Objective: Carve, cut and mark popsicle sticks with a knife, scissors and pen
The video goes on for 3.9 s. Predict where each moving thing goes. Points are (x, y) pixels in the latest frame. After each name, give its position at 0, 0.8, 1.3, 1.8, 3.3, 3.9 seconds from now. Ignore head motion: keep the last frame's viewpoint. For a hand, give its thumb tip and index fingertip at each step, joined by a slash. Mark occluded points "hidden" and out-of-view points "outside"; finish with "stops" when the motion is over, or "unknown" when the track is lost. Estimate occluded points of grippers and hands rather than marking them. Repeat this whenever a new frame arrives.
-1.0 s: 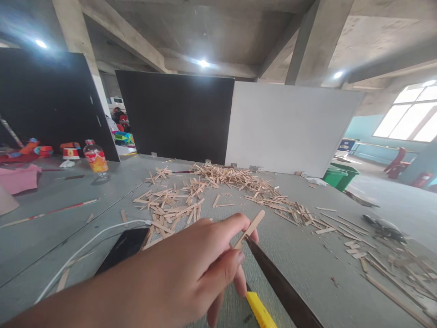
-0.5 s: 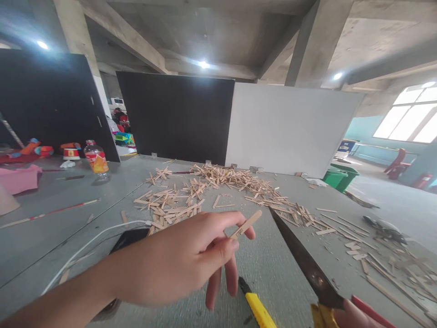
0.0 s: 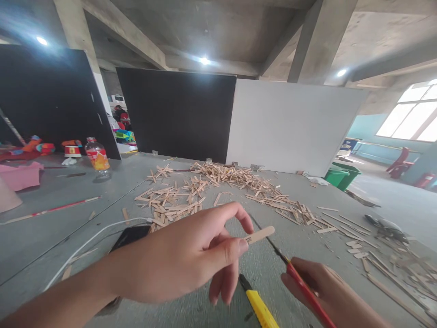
wooden popsicle stick: (257, 236) (243, 230) (246, 243) (245, 247) stops
scissors with yellow and red handles: (290, 269) (284, 263) stops
yellow and black utility knife: (260, 308) (290, 314) (305, 284) (283, 247) (272, 264) (268, 255)
left hand: (254, 240)/(253, 248) (243, 229)/(242, 231) (252, 252)/(241, 276) (249, 256)/(254, 262) (251, 256)/(252, 254) (251, 259)/(256, 259)
right hand: (279, 274)/(292, 289) (269, 302)/(256, 295) (271, 317)/(268, 283) (303, 302)/(278, 247) (266, 294)/(257, 255) (269, 290)/(255, 252)

